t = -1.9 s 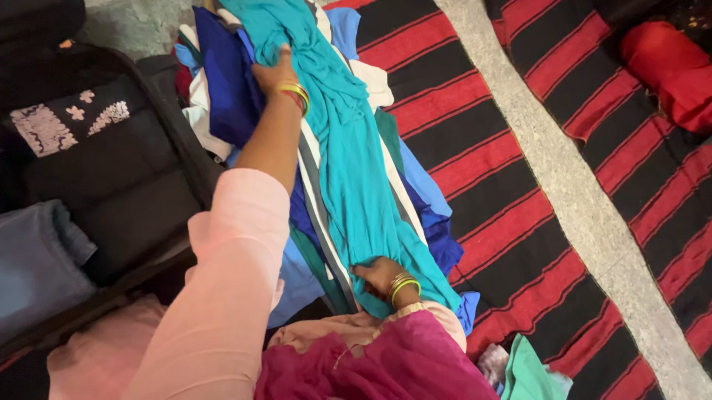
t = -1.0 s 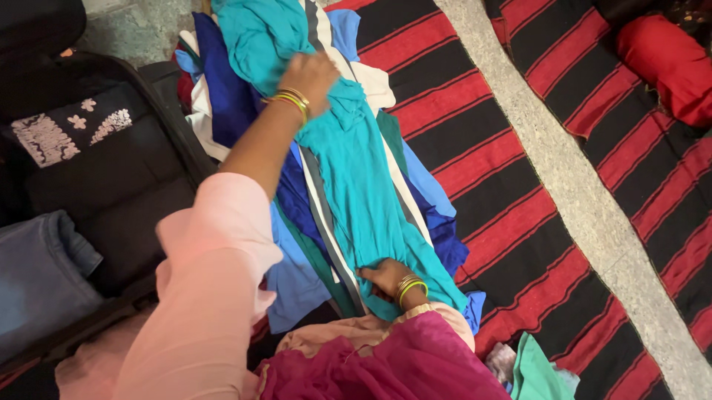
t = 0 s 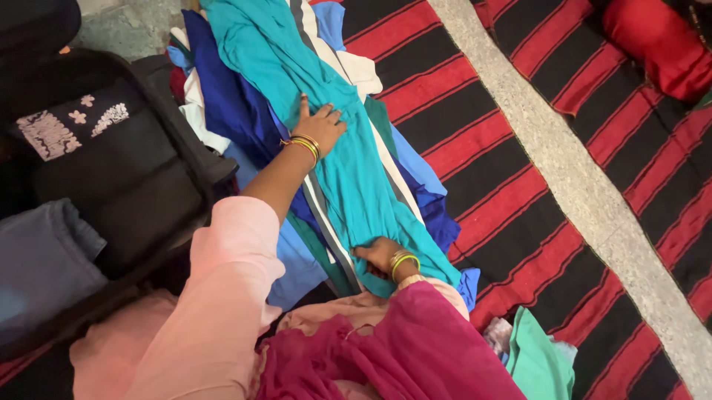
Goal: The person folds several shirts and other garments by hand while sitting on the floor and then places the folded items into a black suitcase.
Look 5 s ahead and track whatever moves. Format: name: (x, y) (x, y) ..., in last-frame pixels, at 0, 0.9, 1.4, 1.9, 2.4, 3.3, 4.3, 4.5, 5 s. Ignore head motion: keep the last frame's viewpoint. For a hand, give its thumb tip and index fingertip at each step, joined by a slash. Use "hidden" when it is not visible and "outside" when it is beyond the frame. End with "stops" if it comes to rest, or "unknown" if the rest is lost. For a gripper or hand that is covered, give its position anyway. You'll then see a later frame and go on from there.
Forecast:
turquoise garment: (343, 139) (338, 197) (347, 244) (347, 244) (347, 244) (347, 244) (354, 201) (353, 206) (352, 217)
left hand: (335, 128)/(343, 124) (351, 265)/(348, 249) (306, 312)/(302, 301) (298, 323)/(288, 303) (257, 348)/(259, 338) (283, 273)/(282, 260) (350, 238)/(348, 238) (368, 230)/(348, 226) (365, 240)/(362, 231)
right hand: (352, 251)/(369, 269) (350, 244)/(368, 257) (361, 254)/(381, 252) (308, 332)/(311, 308) (275, 351)/(266, 340) (324, 265)/(326, 253) (438, 239)/(442, 223) (432, 242)/(438, 228) (439, 250)/(435, 244)

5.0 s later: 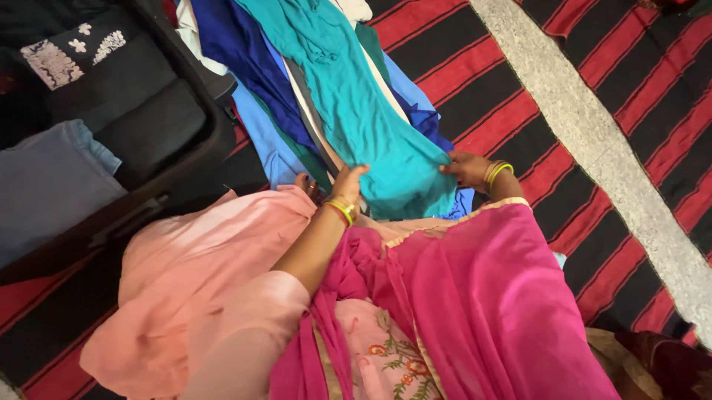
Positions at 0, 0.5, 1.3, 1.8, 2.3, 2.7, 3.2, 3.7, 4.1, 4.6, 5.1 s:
turquoise garment: (350, 94) (351, 95) (365, 97) (372, 106) (359, 115) (350, 119) (353, 110) (363, 114) (369, 104) (363, 122) (365, 136)
left hand: (367, 165)/(363, 158) (375, 173)/(376, 161) (407, 177)/(407, 174) (417, 205)/(412, 195) (419, 206)/(418, 195) (411, 210)/(410, 207) (443, 210)/(442, 204) (447, 208)/(434, 222) (399, 228)/(390, 224) (354, 150)/(390, 143) (424, 224)/(424, 209)
right hand: (439, 168)/(435, 166) (443, 142)/(435, 139) (465, 152)/(469, 151) (466, 183)/(481, 184) (501, 149)/(487, 135) (484, 137)/(478, 113) (500, 119)/(499, 110) (500, 110)/(503, 85) (498, 99)/(498, 85) (470, 136)/(468, 122) (481, 191)/(480, 181)

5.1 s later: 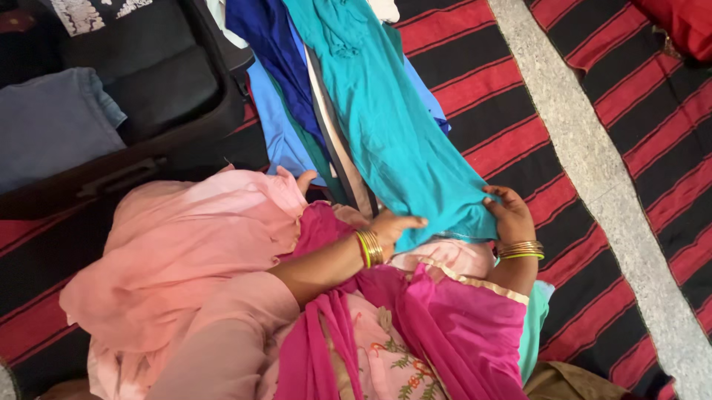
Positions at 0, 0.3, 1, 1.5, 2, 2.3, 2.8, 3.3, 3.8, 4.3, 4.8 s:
turquoise garment: (389, 117) (380, 117) (372, 122) (368, 118) (364, 108) (366, 107) (366, 104) (363, 100) (362, 98) (359, 90) (360, 87)
left hand: (426, 222)/(427, 209) (428, 234)/(429, 219) (391, 265)/(396, 245) (408, 266)/(413, 226) (388, 214)/(386, 215) (392, 195)/(382, 198) (382, 208)/(376, 197) (393, 219)/(396, 206) (392, 202)/(392, 197) (374, 186)/(370, 176) (374, 198)/(370, 181)
right hand: (485, 200)/(486, 189) (486, 208)/(481, 198) (466, 224)/(457, 223) (478, 226)/(466, 209) (450, 189)/(452, 186) (434, 172)/(437, 176) (435, 183)/(440, 184) (442, 193)/(440, 181) (444, 192)/(434, 175) (435, 165)/(434, 158) (436, 169)/(432, 155)

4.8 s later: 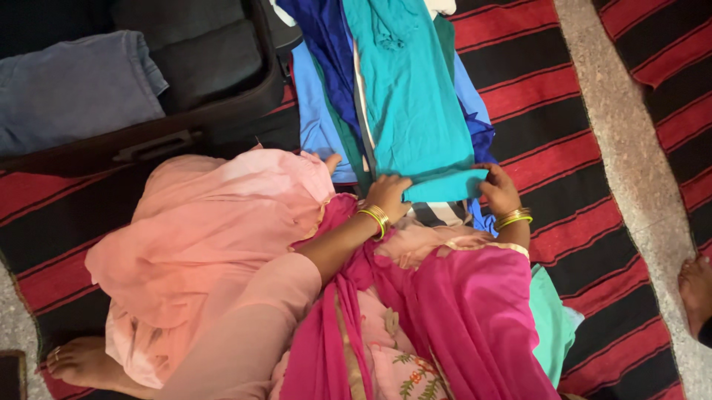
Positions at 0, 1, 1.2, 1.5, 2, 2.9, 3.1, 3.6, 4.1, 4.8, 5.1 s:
left hand: (411, 203)/(409, 186) (409, 193)/(402, 167) (403, 189)/(394, 166) (408, 197)/(405, 174) (399, 175)/(392, 155) (407, 189)/(402, 172) (413, 196)/(398, 188) (390, 194)/(385, 191) (417, 200)/(417, 172) (408, 179)/(411, 168) (404, 193)/(412, 189)
right hand: (478, 183)/(476, 168) (470, 171)/(475, 162) (466, 172)/(468, 166) (474, 176)/(473, 167) (468, 163)/(476, 155) (470, 177)/(468, 161) (468, 176)/(464, 160) (469, 175)/(466, 161) (469, 178)/(465, 160) (476, 167)/(472, 157) (474, 168)/(472, 159)

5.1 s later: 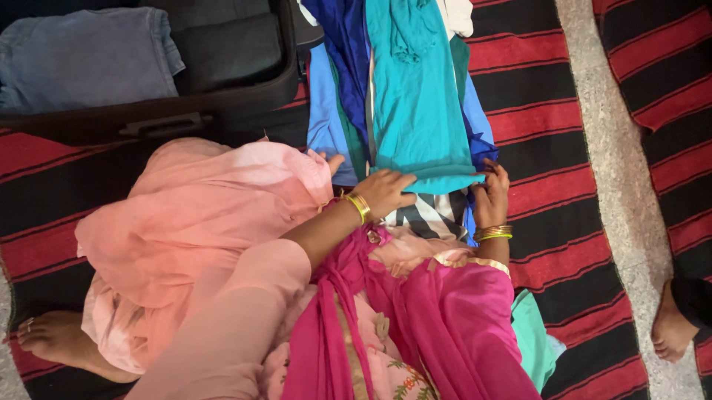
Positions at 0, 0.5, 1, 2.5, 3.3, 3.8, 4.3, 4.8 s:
turquoise garment: (417, 91) (417, 88) (411, 94) (408, 88) (403, 92) stops
left hand: (405, 201)/(413, 198) (402, 183)/(405, 166) (400, 206)/(409, 189) (391, 180)/(394, 174) (386, 187)/(389, 178) (382, 192)/(382, 170) (380, 189)/(376, 168) (373, 170)/(368, 144)
right hand: (475, 185)/(474, 176) (481, 180)/(479, 171) (478, 180)/(475, 176) (449, 192)/(454, 162) (454, 187)/(457, 183) (452, 167)/(454, 163) (449, 171)/(457, 168) (450, 176)/(464, 162)

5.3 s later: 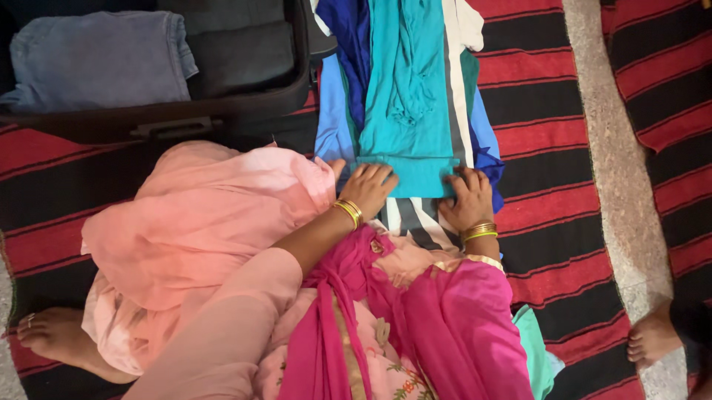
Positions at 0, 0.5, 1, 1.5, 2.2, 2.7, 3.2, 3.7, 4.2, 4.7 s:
turquoise garment: (406, 100) (409, 98) (407, 99) (407, 101) (404, 85) (404, 79) (406, 85) (405, 75) stops
left hand: (387, 191)/(394, 179) (381, 192)/(387, 179) (381, 181)/(382, 161) (377, 193)/(380, 172) (367, 171)/(366, 143) (373, 159)/(382, 148) (377, 171)/(381, 160) (379, 121)/(369, 106) (370, 145)/(382, 130) (371, 138)/(381, 130)
right hand: (443, 201)/(447, 178) (454, 192)/(456, 181) (454, 180)/(460, 172) (454, 175)/(460, 167) (445, 179)/(456, 164) (444, 174)/(443, 156) (452, 170)/(458, 160) (447, 137)/(466, 136) (434, 163)/(446, 143) (438, 156)/(437, 139)

